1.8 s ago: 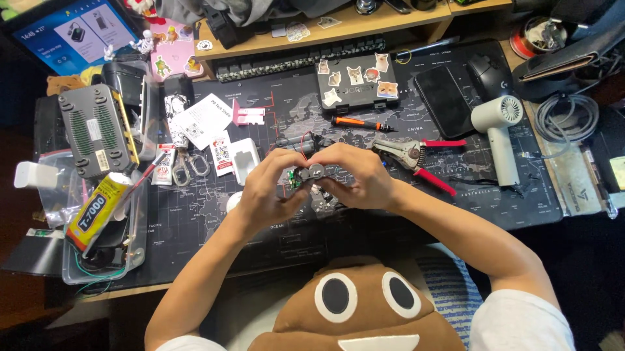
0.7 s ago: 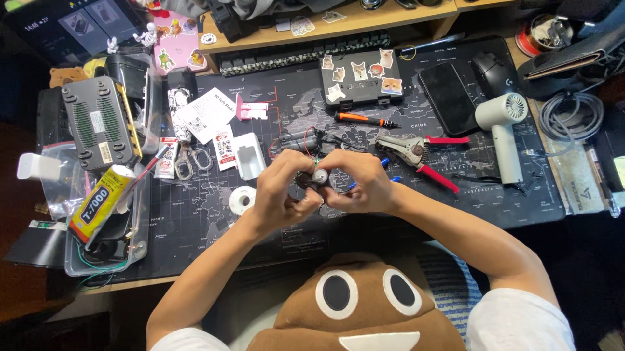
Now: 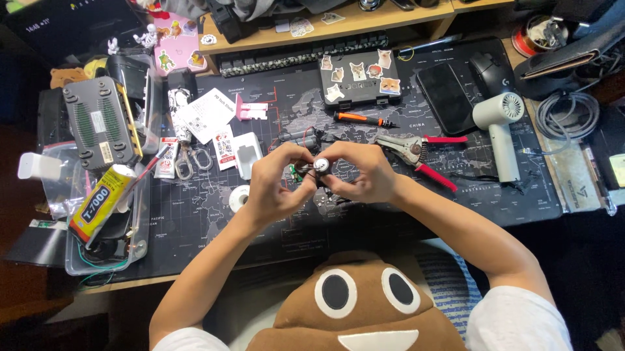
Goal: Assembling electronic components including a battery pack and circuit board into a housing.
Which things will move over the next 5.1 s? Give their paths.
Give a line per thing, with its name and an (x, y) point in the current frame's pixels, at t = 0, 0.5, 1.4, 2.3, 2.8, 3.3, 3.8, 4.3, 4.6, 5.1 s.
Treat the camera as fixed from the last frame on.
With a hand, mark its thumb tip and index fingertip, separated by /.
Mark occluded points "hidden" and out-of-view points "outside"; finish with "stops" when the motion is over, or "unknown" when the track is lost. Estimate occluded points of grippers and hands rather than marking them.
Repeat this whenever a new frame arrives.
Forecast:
black two-cell battery pack with wired green circuit board: (312, 169) (317, 168) (319, 159) (320, 158) (322, 160) (333, 164) (328, 170) (324, 174) stops
left hand: (314, 172)/(313, 160) (323, 178)/(319, 163) (324, 169)/(317, 145) (318, 165)/(318, 146) (318, 165)/(320, 147) (317, 170)/(326, 156) (316, 182)/(327, 173) (320, 179)/(320, 175) stops
right hand: (322, 173)/(316, 161) (324, 176)/(319, 162) (328, 161)/(321, 151) (323, 167)/(319, 149) (322, 169)/(321, 149) (321, 172)/(323, 154) (320, 176)/(327, 160) stops

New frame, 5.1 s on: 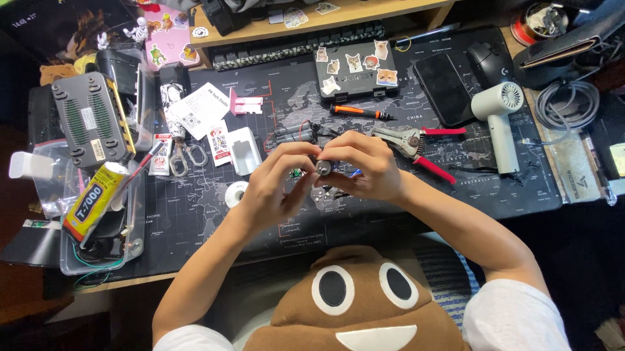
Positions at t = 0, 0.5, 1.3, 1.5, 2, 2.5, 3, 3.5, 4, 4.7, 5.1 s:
black two-cell battery pack with wired green circuit board: (318, 168) (317, 167) (317, 163) (320, 163) (324, 151) (322, 150) (316, 158) (334, 161) (336, 166) (338, 167) (340, 169)
left hand: (316, 172)/(315, 169) (311, 164)/(309, 165) (299, 161)/(310, 152) (305, 166)/(319, 159) (319, 177)/(317, 130) (326, 174)/(325, 152) (310, 157)/(315, 154) (325, 164)/(333, 167) (332, 167)/(335, 166) (338, 159)/(336, 162) (334, 163)/(335, 162)
right hand: (313, 173)/(320, 159) (312, 177)/(316, 158) (314, 172)/(314, 153) (315, 172)/(314, 151) (329, 137)/(321, 128) (328, 122)/(311, 134) (309, 172)/(313, 147) (327, 175)/(332, 155) (332, 175)/(335, 159) outside outside

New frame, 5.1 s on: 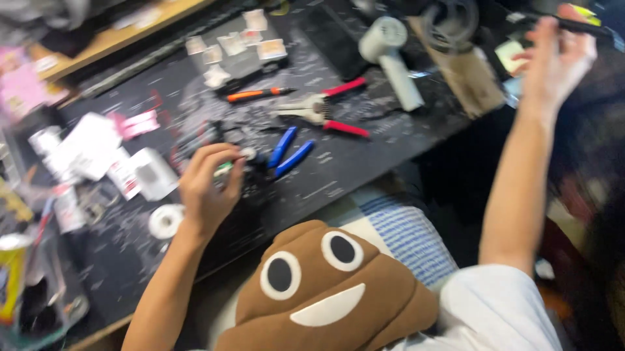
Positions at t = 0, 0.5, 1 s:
black two-cell battery pack with wired green circuit board: (244, 161) (240, 174) (246, 169)
left hand: (236, 157)/(236, 155) (234, 173)/(231, 171) (243, 165)/(241, 166)
right hand: (547, 16)/(561, 6) (539, 65)/(531, 56) (343, 226)/(354, 220)

